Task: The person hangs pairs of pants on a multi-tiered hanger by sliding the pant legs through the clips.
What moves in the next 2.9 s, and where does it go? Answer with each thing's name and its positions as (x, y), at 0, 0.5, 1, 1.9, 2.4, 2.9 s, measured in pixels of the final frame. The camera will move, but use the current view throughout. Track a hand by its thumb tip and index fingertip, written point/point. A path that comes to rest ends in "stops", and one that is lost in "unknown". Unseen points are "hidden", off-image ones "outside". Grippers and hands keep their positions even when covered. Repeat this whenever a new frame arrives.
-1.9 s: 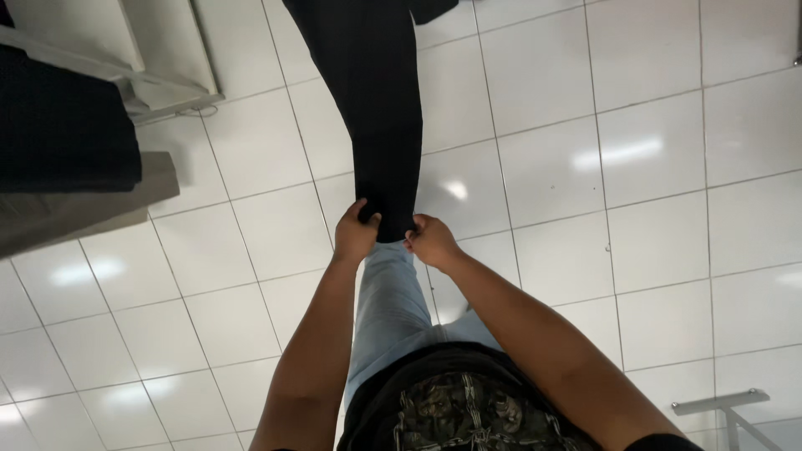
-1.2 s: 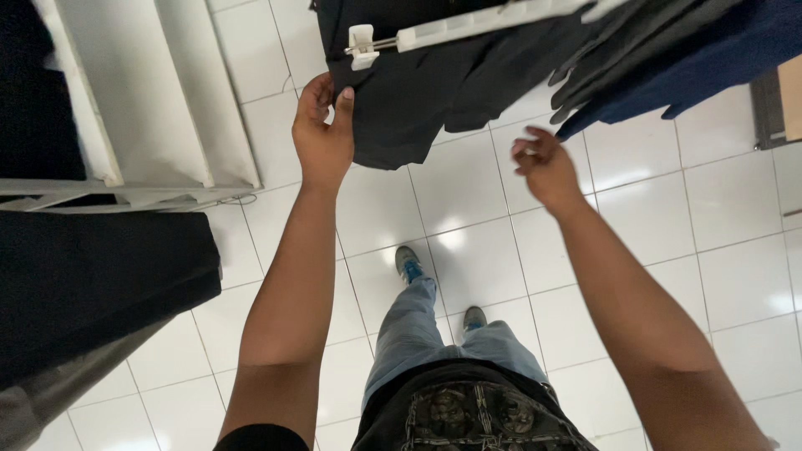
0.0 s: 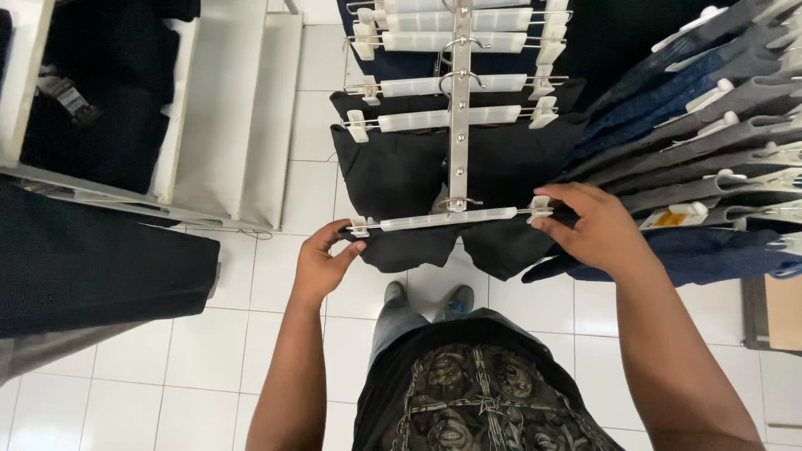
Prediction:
black pants: (451, 244) (437, 235) (444, 233) (448, 210) (443, 204) (443, 196)
white clip hanger: (449, 219) (454, 215) (444, 214) (450, 159) stops
left hand: (364, 253)/(355, 230) (431, 229)/(430, 217) (412, 226)/(409, 215) (416, 171)/(419, 160) stops
right hand: (536, 230)/(539, 200) (476, 228)/(480, 213) (481, 226)/(481, 218) (496, 162)/(496, 158) (494, 161)/(496, 156) (490, 163)/(487, 156)

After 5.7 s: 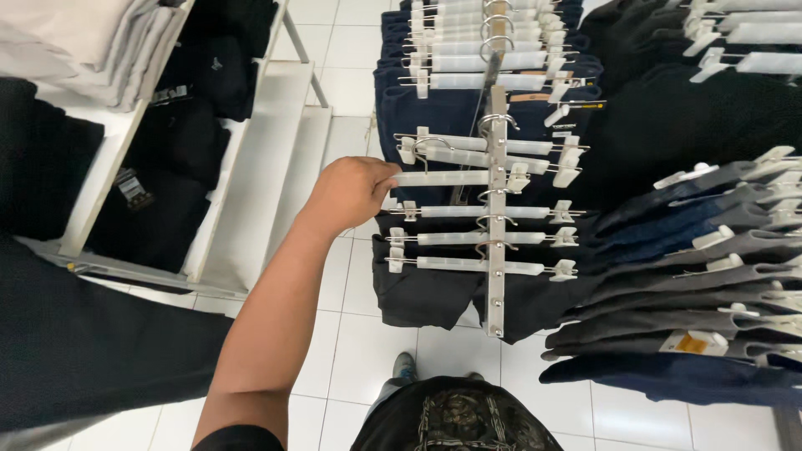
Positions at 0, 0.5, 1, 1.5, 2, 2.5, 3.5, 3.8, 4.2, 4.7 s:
white clip hanger: (441, 179) (320, 210) (291, 288) (416, 316) (496, 335) (491, 338) (487, 328) (487, 328) (487, 328) hidden
left hand: (393, 189)/(401, 181) (278, 230)/(284, 219) (252, 315)/(254, 302) (362, 322)/(368, 315) (440, 330)/(450, 322) (441, 337)/(448, 325) outside outside outside outside

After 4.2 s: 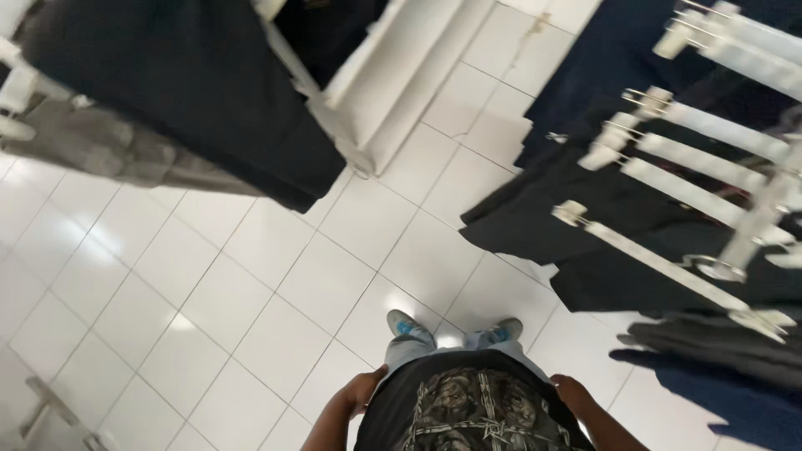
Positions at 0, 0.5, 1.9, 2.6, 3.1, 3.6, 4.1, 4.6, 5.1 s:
black pants: (188, 88) (188, 88) (165, 37) (149, 32) (155, 36) (154, 38) (183, 57) (146, 43) (141, 28)
left hand: (388, 369)/(391, 391) (326, 368)/(333, 373) (113, 99)/(114, 93) (119, 74)/(140, 87) (115, 118)/(132, 124) (95, 101)/(120, 110) (191, 140)/(205, 147) (137, 134)/(137, 149) (109, 116)/(125, 130)
right hand: (549, 381)/(545, 389) (460, 300)/(467, 305) outside (198, 4)/outside (219, 11)/outside (226, 25)/outside (308, 61)/(288, 57) outside outside

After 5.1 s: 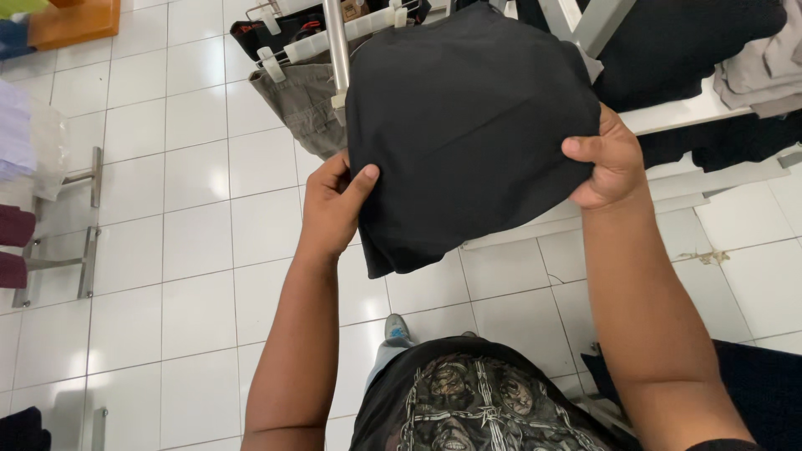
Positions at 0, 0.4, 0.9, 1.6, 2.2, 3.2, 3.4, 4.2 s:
black pants: (466, 135) (513, 139) (487, 134) (490, 131) (486, 162) (514, 354) outside outside
left hand: (375, 173)/(372, 186) (407, 202)/(394, 209) (406, 175)/(382, 162) (433, 158)/(437, 160) (444, 182)/(444, 161) (491, 377)/(505, 369) outside outside
right hand: (560, 154)/(562, 117) (635, 214)/(612, 193) (548, 184)/(541, 166) (546, 148)/(532, 134) (530, 168)/(527, 168) (441, 381)/(514, 380) (446, 435)/outside outside

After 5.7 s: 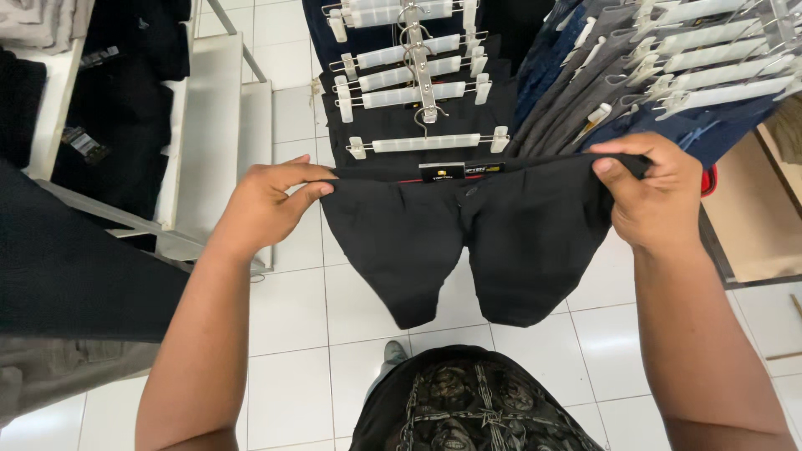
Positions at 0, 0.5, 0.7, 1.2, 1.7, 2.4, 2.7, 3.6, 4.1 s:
white clip hanger: (427, 143) (427, 143) (427, 143) (427, 143) (427, 143) (427, 143) (428, 146) (426, 160) (430, 153)
black pants: (470, 225) (475, 232) (478, 244) (425, 244) (420, 239) (478, 220) (488, 206) (487, 187) (490, 187)
left hand: (328, 191)/(335, 192) (440, 214)/(442, 213) (446, 222)/(431, 222) (424, 214)/(421, 216) (418, 203)/(401, 217) (478, 192)/(471, 202) (487, 185)/(486, 188) (489, 171)/(482, 189) (493, 171)/(482, 187)
right hand: (600, 158)/(601, 153) (494, 209)/(488, 198) (510, 209)/(505, 203) (486, 235)/(494, 225) (479, 228)/(492, 217) (526, 163)/(534, 127) (500, 161)/(502, 133) (497, 148)/(501, 145) (505, 181)/(507, 160)

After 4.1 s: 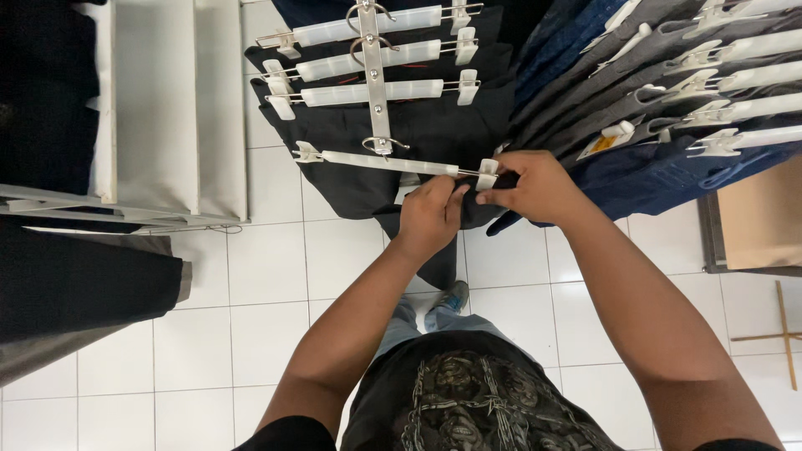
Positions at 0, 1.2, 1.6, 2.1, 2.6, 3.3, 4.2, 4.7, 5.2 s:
white clip hanger: (390, 164) (396, 181) (396, 178) (395, 178) (383, 184) (389, 197) (379, 193) (394, 191) (409, 181)
black pants: (461, 213) (444, 220) (408, 224) (408, 217) (470, 231) (483, 227) (462, 219) (454, 226) (438, 224)
left hand: (467, 194)/(450, 213) (352, 241)/(341, 247) (324, 227)/(315, 234) (321, 214)/(312, 225) (464, 238)/(450, 216) (466, 205)/(462, 204) (450, 205)/(446, 194) (389, 262)/(375, 258) (321, 244)/(315, 242)
right hand: (480, 206)/(487, 179) (490, 196)/(486, 178) (483, 194)/(483, 177) (484, 193)/(489, 176) (469, 201)/(471, 192) (480, 177)/(480, 168) (468, 196)/(470, 179) (481, 193)/(486, 183) (493, 193)/(504, 180)

